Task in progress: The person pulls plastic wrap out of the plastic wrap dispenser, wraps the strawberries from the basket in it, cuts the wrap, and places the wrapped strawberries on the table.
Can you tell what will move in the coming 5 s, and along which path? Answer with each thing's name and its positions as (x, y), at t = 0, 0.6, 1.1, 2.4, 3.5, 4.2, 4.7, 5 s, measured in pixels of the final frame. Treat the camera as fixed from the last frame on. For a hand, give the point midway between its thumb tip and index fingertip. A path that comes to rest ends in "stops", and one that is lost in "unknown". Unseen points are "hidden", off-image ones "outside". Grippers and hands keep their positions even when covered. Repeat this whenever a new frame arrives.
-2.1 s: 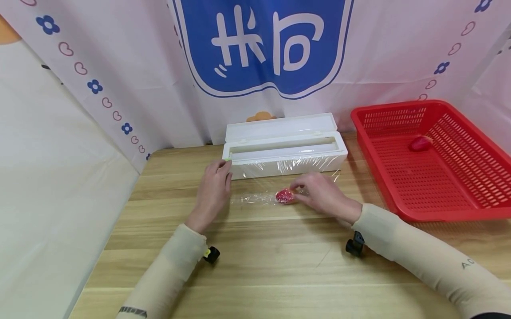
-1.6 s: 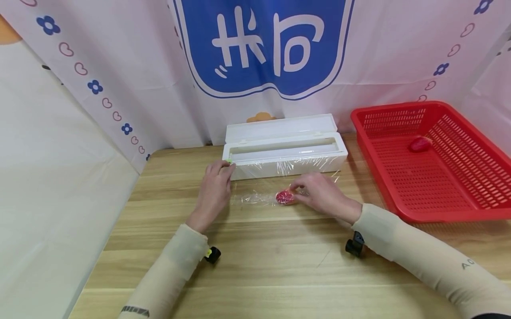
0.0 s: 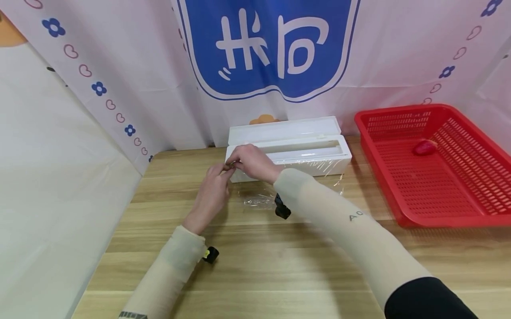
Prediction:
sheet of clear plastic wrap: (262, 194) (263, 194) (271, 191) (290, 186) (291, 186) (287, 192) stops
green slide cutter: (231, 165) (232, 164) (244, 162) (304, 155) (322, 154) (344, 152) stops
right hand: (222, 164) (224, 165) (237, 163) (300, 157) (317, 159) (335, 157) (320, 162) (285, 185)

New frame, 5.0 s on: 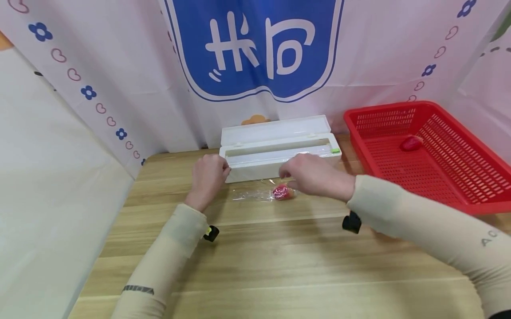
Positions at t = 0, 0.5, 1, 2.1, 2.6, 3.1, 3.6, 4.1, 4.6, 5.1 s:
red and yellow strawberry: (283, 191) (280, 192) (277, 201) (281, 224) (282, 227) (285, 230) (285, 229) (286, 226) stops
sheet of clear plastic wrap: (272, 190) (271, 191) (271, 195) (280, 205) (280, 209) (282, 213) (281, 218) (284, 219) (285, 220) (287, 223)
left hand: (221, 168) (221, 168) (220, 170) (270, 224) (274, 230) (276, 230) (277, 230) stops
right hand: (277, 183) (273, 194) (270, 201) (274, 223) (276, 225) (281, 230) (282, 226) stops

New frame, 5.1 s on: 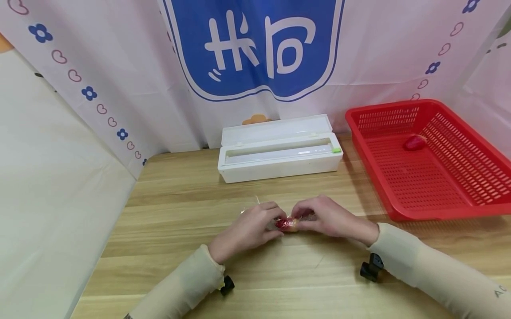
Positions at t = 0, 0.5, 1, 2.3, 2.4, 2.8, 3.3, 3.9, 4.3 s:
red and yellow strawberry: (287, 224) (287, 219) (286, 216) (279, 203) (279, 203) (281, 201) (274, 202) (278, 207) (277, 209)
sheet of clear plastic wrap: (287, 224) (287, 219) (289, 215) (285, 203) (285, 203) (284, 201) (294, 210) (301, 220) (299, 221)
left hand: (278, 226) (275, 217) (274, 215) (268, 201) (268, 202) (273, 200) (267, 199) (271, 202) (270, 204)
right hand: (285, 224) (282, 221) (279, 216) (275, 204) (275, 205) (275, 205) (288, 184) (277, 195) (279, 200)

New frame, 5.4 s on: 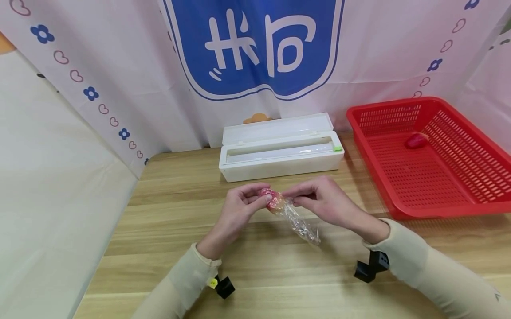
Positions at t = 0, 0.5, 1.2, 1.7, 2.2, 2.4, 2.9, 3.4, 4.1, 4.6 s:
red and yellow strawberry: (272, 199) (274, 197) (274, 195) (277, 196) (279, 198) (277, 197) (279, 196) (278, 198) (287, 212) (286, 205)
sheet of clear plastic wrap: (291, 215) (293, 220) (291, 216) (297, 218) (293, 224) (291, 223) (296, 226) (296, 216) (291, 210) (290, 205)
left hand: (264, 192) (268, 191) (266, 187) (270, 189) (275, 197) (272, 195) (274, 193) (274, 198) (285, 210) (283, 205)
right hand: (280, 198) (278, 202) (278, 200) (282, 202) (281, 205) (287, 200) (274, 213) (281, 215) (281, 201) (279, 208)

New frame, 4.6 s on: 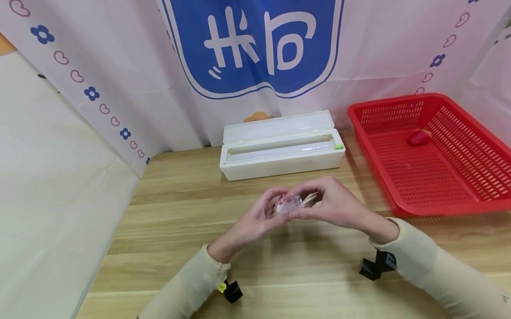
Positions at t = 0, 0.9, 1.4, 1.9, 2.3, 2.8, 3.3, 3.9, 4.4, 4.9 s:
sheet of clear plastic wrap: (291, 204) (287, 206) (290, 206) (289, 202) (289, 198) (286, 198) (284, 197) (283, 197) (284, 203) (288, 199)
left hand: (284, 204) (282, 207) (279, 203) (279, 202) (278, 200) (275, 199) (276, 195) (274, 191) (274, 195) (276, 196)
right hand: (280, 207) (283, 193) (287, 193) (287, 191) (292, 191) (289, 191) (286, 189) (287, 190) (283, 197) (286, 191)

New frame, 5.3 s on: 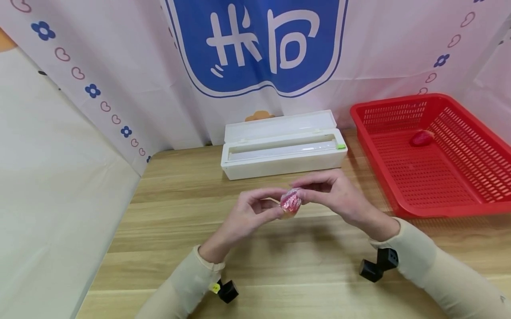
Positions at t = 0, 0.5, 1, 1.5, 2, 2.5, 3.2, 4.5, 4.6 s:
red and yellow strawberry: (291, 203) (284, 207) (290, 194) (286, 195) (283, 200) (283, 204) (274, 207) (183, 181) (179, 182)
sheet of clear plastic wrap: (291, 201) (285, 206) (290, 195) (286, 195) (283, 200) (284, 204) (275, 207) (185, 180) (181, 181)
left hand: (280, 202) (275, 197) (275, 198) (271, 194) (275, 199) (275, 202) (264, 207) (175, 182) (172, 183)
right hand: (287, 191) (286, 197) (290, 185) (284, 192) (284, 198) (286, 199) (273, 202) (312, 162) (312, 164)

